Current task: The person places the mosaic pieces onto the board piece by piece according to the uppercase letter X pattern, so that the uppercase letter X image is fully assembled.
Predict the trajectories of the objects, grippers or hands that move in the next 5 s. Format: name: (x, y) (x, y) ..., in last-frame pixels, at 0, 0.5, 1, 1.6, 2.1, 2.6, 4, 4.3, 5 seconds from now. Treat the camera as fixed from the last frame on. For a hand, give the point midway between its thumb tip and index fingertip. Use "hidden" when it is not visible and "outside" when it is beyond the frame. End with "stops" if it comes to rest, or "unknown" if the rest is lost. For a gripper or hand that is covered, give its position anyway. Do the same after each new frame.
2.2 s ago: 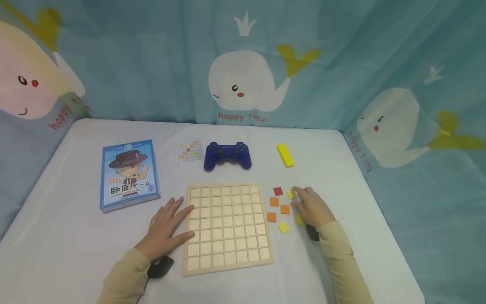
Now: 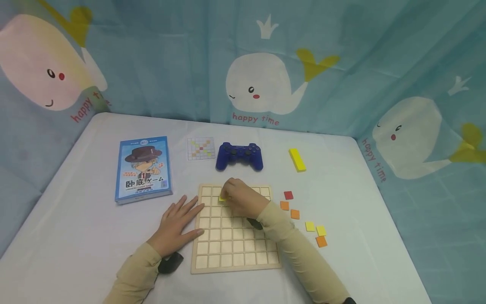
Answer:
orange square tile: (321, 241) (321, 241) (321, 241) (321, 241) hidden hidden (273, 207) (259, 200) (256, 200)
right hand: (220, 200) (212, 204) (211, 205) (208, 202) (272, 207) (316, 232) (268, 210) (253, 203) (249, 202)

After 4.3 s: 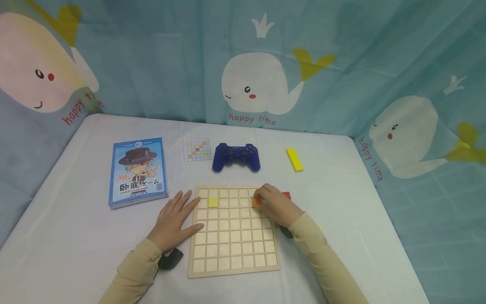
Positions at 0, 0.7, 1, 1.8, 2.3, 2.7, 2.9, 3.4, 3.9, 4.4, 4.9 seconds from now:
red square tile: (286, 195) (286, 195) (286, 195) (286, 195) (286, 195) (282, 193) (274, 193) (237, 206) (223, 213) stops
right hand: (251, 205) (247, 203) (247, 203) (279, 195) (282, 198) (277, 196) (270, 196) (236, 210) (220, 216) stops

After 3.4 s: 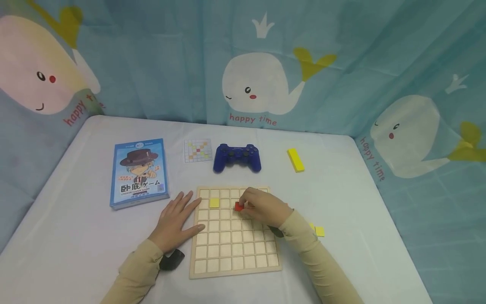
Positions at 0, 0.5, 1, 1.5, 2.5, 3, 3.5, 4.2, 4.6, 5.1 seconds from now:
red square tile: (238, 206) (224, 214) stops
yellow square tile: (320, 231) (320, 231) (320, 231) (320, 231) (320, 231) (320, 231) (302, 220) (245, 213) stops
right hand: (237, 210) (221, 217) (219, 217) (219, 217) (299, 226) (315, 234) (299, 226) (242, 217) stops

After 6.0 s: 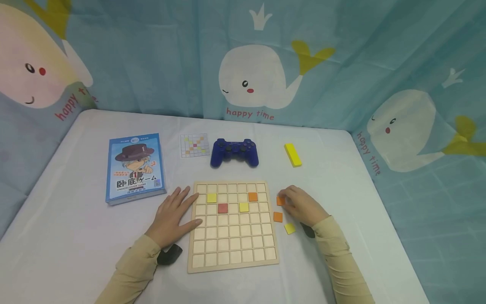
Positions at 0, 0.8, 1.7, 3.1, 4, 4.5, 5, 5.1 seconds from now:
orange square tile: (280, 201) (257, 202) (234, 220) stops
yellow square tile: (306, 221) (306, 221) (306, 221) hidden (306, 220) (282, 213) (230, 235) (227, 234)
right hand: (277, 203) (254, 208) (230, 222) (279, 217) (301, 223) (279, 218) (229, 237) (224, 238)

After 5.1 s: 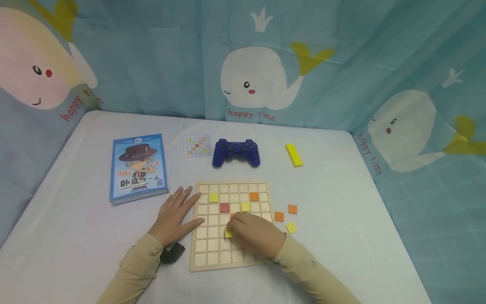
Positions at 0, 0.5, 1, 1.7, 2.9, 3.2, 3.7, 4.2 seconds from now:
orange square tile: (292, 209) (292, 209) (292, 209) (291, 209) (259, 223) (247, 229) stops
right hand: (226, 236) (220, 233) (218, 234) (283, 212) (254, 225) (243, 233) (241, 233) (266, 228)

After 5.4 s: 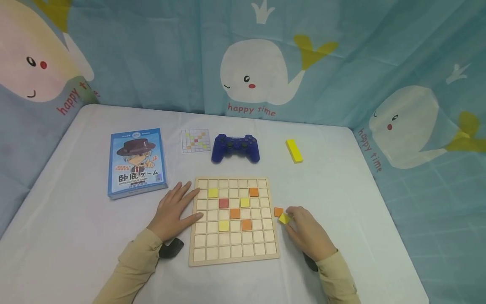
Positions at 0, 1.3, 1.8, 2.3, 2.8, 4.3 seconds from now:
yellow square tile: (284, 219) (211, 240) stops
orange square tile: (279, 212) (279, 212) (279, 212) (279, 212) hidden (261, 234)
right hand: (282, 222) (209, 240) (208, 241) (209, 239) (261, 214) (257, 238)

